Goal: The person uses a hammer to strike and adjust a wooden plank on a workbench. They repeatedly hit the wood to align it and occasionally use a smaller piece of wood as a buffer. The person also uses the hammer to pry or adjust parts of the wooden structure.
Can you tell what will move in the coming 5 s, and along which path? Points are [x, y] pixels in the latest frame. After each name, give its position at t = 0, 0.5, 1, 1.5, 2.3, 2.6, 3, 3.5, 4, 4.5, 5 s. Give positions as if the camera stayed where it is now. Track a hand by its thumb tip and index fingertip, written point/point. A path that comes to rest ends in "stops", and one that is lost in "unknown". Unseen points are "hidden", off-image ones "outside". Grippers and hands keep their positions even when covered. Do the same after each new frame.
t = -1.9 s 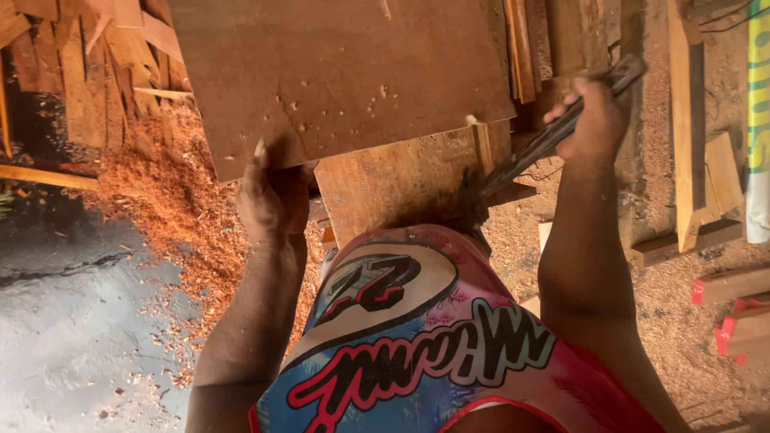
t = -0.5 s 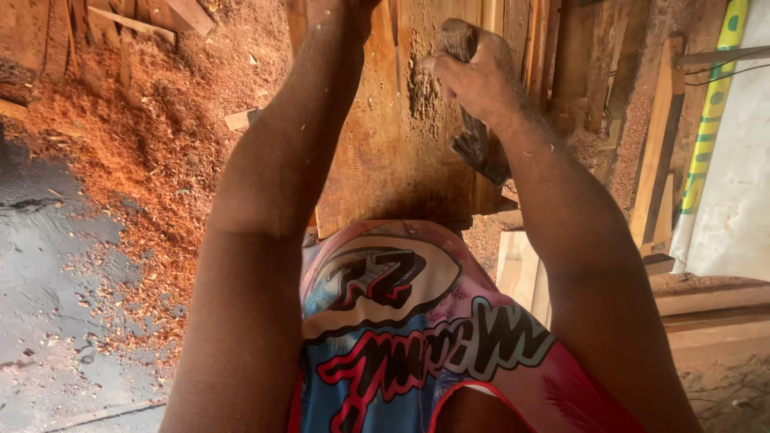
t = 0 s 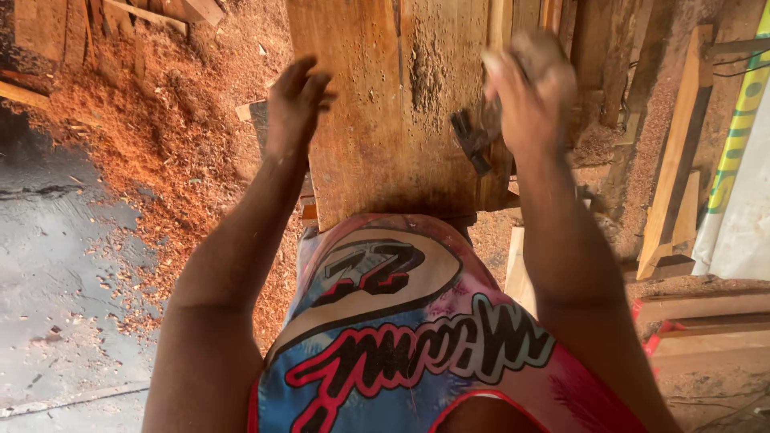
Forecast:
claw hammer with dark handle: [493, 118] [526, 208] [398, 131] [337, 124] [443, 194] [431, 217] [475, 168] [451, 171] stops
left hand: [323, 79]/[309, 64] [406, 189]/[417, 172] [305, 160]/[309, 157] [288, 178]/[293, 172] [321, 214]/[319, 190] [365, 226]/[367, 222] [363, 217]/[370, 198] [276, 191]/[285, 179] [264, 187]/[279, 178] [286, 179]/[294, 159] [275, 156]/[286, 152]
right hand: [492, 61]/[503, 67] [620, 221]/[602, 203] [357, 81]/[365, 94] [260, 64]/[293, 79] [553, 191]/[525, 180] [545, 203]/[506, 193] [558, 126]/[529, 126] [558, 96]/[569, 91] outside outside [600, 107]/[591, 95]

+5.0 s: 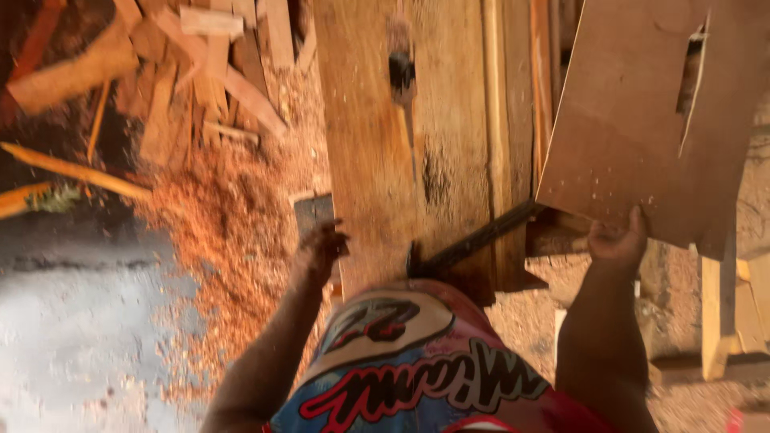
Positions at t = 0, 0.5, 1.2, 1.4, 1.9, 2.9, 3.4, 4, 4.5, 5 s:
claw hammer with dark handle: [474, 242] [474, 242] [461, 201] [427, 202] [549, 218] [568, 264] [543, 73] [544, 25] [567, 110] [566, 77]
brown plywood sheet with slot: [662, 108] [565, 181] stops
left hand: [330, 223]/[340, 221] [299, 262]/[305, 250] [286, 314]/[290, 304] [282, 306]/[288, 297] [289, 274]/[298, 265] [307, 205]/[325, 206] [338, 178]/[347, 176] [321, 160]/[331, 156] [363, 165]/[370, 162] [310, 164]/[319, 160]
right hand: [640, 201]/[630, 190] [564, 216]/[559, 227] [524, 146]/[524, 149] [513, 145]/[522, 134] [632, 213]/[631, 207] [542, 250]/[556, 245] [527, 83]/[533, 82] [555, 16]/[557, 22] [540, 116]/[542, 118] [580, 57]/[586, 58]

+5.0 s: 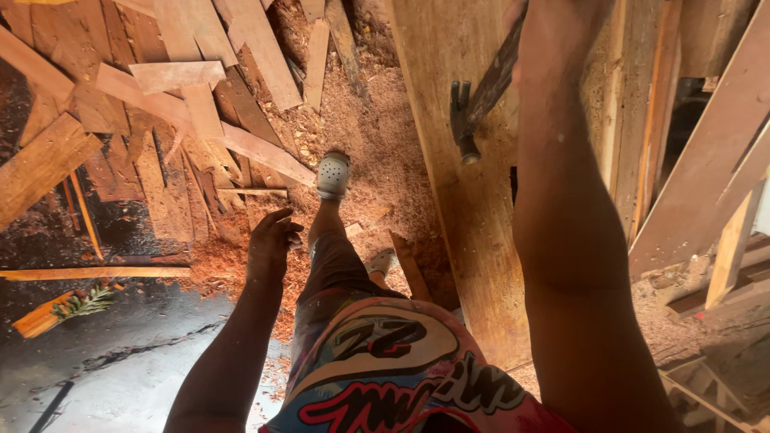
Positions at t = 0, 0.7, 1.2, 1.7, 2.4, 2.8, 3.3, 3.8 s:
claw hammer with dark handle: [500, 67] [496, 78] [570, 99] [428, 14] [548, 106] [470, 64] [448, 72] [623, 56]
left hand: [288, 224]/[296, 213] [310, 215]/[319, 206] [330, 207]/[339, 203] [295, 230]/[303, 222] [298, 219]/[305, 212] [308, 205]/[315, 199] [314, 213]/[322, 207] [261, 250]/[267, 247]
right hand: outside outside [548, 83]/[558, 80] [398, 31]/[421, 11] [529, 97]/[529, 99] outside [415, 52]/[428, 57] outside

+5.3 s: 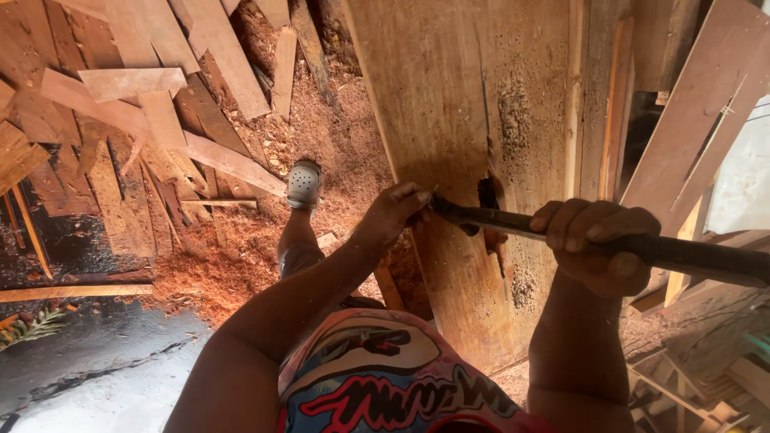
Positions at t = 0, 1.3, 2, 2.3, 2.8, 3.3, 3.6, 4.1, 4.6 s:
claw hammer with dark handle: [559, 233] [449, 210] [471, 149] [438, 152] [441, 258] [553, 261] [488, 241] [492, 251] [539, 192]
left hand: [426, 193]/[430, 202] [345, 190]/[348, 192] [322, 190]/[323, 191] [308, 195]/[308, 198] [320, 198]/[326, 192] [346, 224]/[357, 218] [349, 224]/[361, 217] [314, 221]/[322, 215] [295, 267]/[301, 259]
right hand: [629, 263]/[595, 236] [443, 228]/[430, 214] [451, 195]/[464, 178] [425, 186]/[438, 170] [429, 275]/[434, 261] [515, 277]/[506, 271] [477, 251]/[473, 252] [479, 260]/[479, 259] [523, 197]/[522, 200]

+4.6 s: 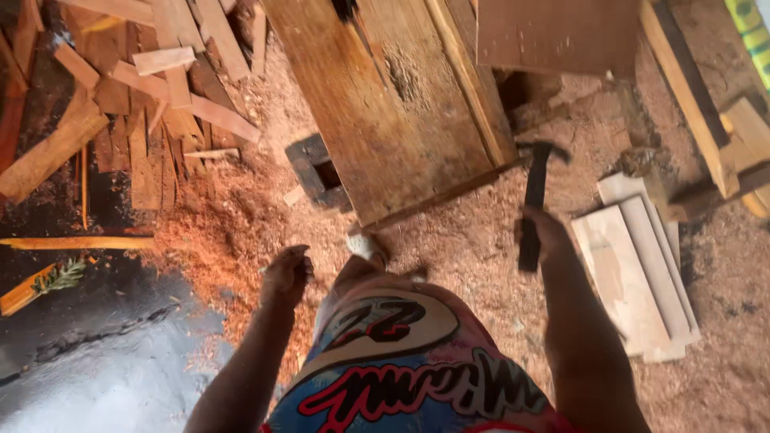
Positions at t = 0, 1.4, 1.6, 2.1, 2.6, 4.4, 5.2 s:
claw hammer with dark handle: [534, 198] [421, 224] stops
brown plywood sheet with slot: [557, 34] outside outside [321, 56] [296, 67] [309, 16] [343, 48]
left hand: [300, 253]/[307, 247] [343, 221]/[355, 220] [325, 204]/[349, 210] [295, 205]/[302, 204] [281, 204]/[288, 213] [250, 106]/[243, 131] [313, 174]/[311, 172]
right hand: [522, 208]/[522, 212] [607, 96]/[595, 93] [541, 112]/[530, 112] [391, 159]/[379, 169] [414, 209]/[411, 193] outside [472, 117]/[512, 81]

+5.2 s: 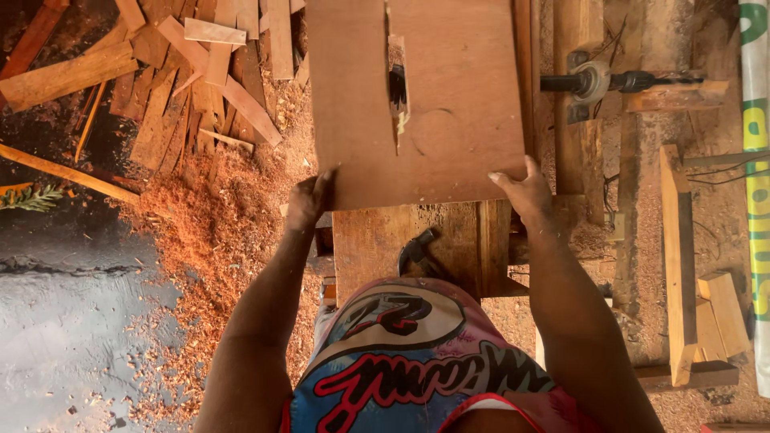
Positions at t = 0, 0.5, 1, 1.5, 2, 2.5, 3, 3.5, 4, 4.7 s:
claw hammer with dark handle: [430, 262] [430, 262] [430, 262] [430, 262] [430, 262] [458, 257] [463, 250] [474, 242] [454, 244] [443, 236]
brown plywood sheet with slot: [416, 87] [414, 83] [408, 92] [408, 92] [399, 104] stops
left hand: [328, 177]/[325, 174] [324, 202]/[337, 177] [342, 190]/[331, 201] [340, 184]/[334, 197] [323, 204]/[327, 204] [350, 216]/[354, 210] [377, 217]/[373, 209] [378, 218]/[374, 216] [374, 225]/[375, 218] [356, 202]/[360, 207]
right hand: [490, 177]/[531, 157] [482, 185]/[526, 165] [481, 188]/[525, 165] [480, 187]/[526, 166] [482, 233]/[509, 210] [482, 285]/[496, 268] [496, 266]/[507, 245] [495, 262]/[502, 250] [476, 263]/[483, 244] [466, 251]/[477, 232]

